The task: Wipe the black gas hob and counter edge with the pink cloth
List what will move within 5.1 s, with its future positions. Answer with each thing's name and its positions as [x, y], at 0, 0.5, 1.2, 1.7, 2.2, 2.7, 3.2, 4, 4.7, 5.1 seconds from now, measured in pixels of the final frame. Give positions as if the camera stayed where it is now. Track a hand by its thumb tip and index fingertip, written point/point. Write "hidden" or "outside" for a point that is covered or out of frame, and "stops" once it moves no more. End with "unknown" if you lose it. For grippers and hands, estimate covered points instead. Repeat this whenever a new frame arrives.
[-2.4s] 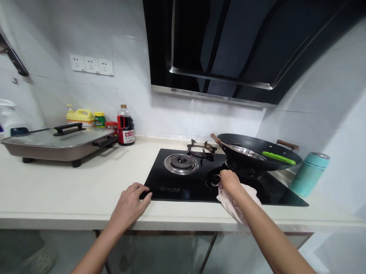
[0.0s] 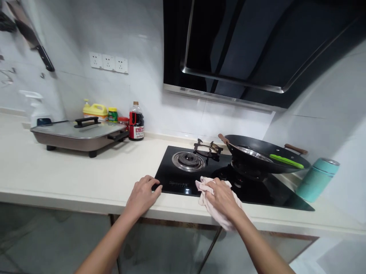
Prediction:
pink cloth: [216, 201] [189, 186] [216, 201] [205, 196] [191, 184] [191, 186] [185, 181] [176, 175] [177, 174] [172, 189]
left hand: [160, 186]/[160, 186] [159, 180]/[159, 178] [157, 180]/[157, 182] [158, 181]/[158, 184] [157, 181]/[157, 184] [176, 194]/[173, 180] [175, 175]/[178, 176] [164, 161]/[168, 161] [155, 150]/[158, 149] [153, 172]/[154, 166]
right hand: [208, 191]/[206, 187] [174, 179]/[174, 174] [206, 197]/[201, 191] [200, 183]/[198, 180] [199, 171]/[198, 169] [197, 174]/[196, 170] [200, 177]/[198, 181] [197, 176]/[196, 175] [199, 158]/[198, 156] [200, 177]/[201, 171]

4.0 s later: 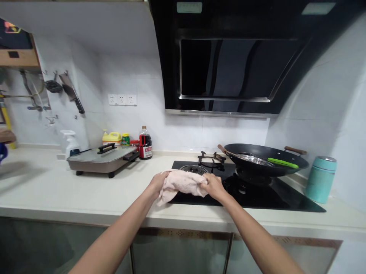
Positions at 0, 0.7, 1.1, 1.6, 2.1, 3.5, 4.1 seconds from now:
pink cloth: [183, 185] [183, 183] [181, 199] [179, 196] [195, 199] [229, 175] [206, 188]
left hand: [171, 173]/[174, 173] [163, 165]/[166, 164] [163, 184]/[164, 179] [178, 179]/[176, 169] [195, 203]/[192, 188] [235, 178]/[234, 175] [210, 191]/[210, 188]
right hand: [201, 184]/[201, 183] [200, 167]/[199, 166] [205, 185]/[205, 180] [253, 189]/[251, 190] [279, 198]/[278, 200] [278, 201]/[277, 203] [278, 203]/[278, 205]

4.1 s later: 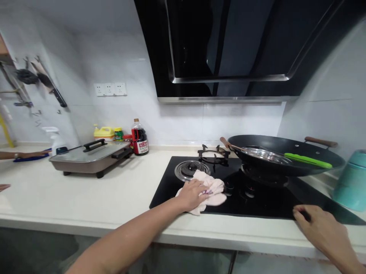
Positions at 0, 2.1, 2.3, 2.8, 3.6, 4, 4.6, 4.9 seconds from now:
pink cloth: [204, 191] [109, 221] [130, 225] [214, 235] [192, 236] [207, 228] [303, 215] [278, 202]
left hand: [208, 195]/[209, 190] [121, 213]/[122, 201] [143, 224]/[142, 210] [243, 254]/[230, 222] [160, 198]/[163, 196] stops
right hand: [295, 211]/[295, 212] [296, 212]/[294, 210] [295, 212]/[294, 209] [293, 210]/[294, 209] [167, 249]/[170, 219] [200, 214]/[200, 205] [294, 197]/[303, 199] [263, 186]/[263, 182]

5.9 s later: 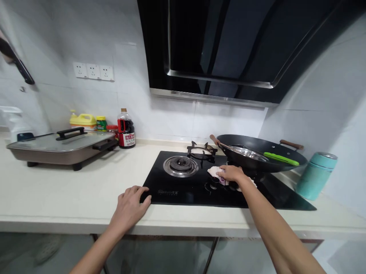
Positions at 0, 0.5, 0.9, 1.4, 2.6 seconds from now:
pink cloth: [228, 177] [228, 178] [228, 178] [227, 190] [267, 202]
right hand: [218, 173]/[219, 170] [221, 184]/[221, 182] [220, 187]/[221, 186] [222, 204]/[226, 207] [260, 196]/[263, 193]

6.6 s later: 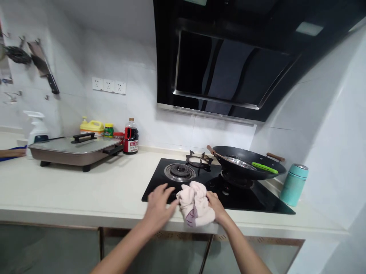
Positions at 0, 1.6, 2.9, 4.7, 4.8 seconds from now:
pink cloth: [196, 204] hidden [208, 205] [211, 207] [211, 208]
right hand: [200, 199]/[201, 199] [258, 205]/[258, 205] [257, 204]/[257, 205] unknown

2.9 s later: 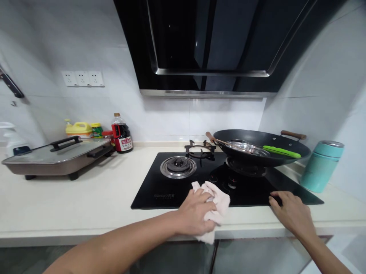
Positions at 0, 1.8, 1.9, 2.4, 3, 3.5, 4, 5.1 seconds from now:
pink cloth: [210, 207] [214, 210] [215, 208] [213, 213] [211, 217] [270, 197] [239, 178] [215, 170]
left hand: [217, 225]/[218, 215] [206, 223]/[204, 199] [206, 223]/[204, 201] [206, 221]/[207, 201] [196, 224]/[199, 196] [178, 218]/[183, 206] [179, 221]/[181, 205] [179, 222]/[182, 206]

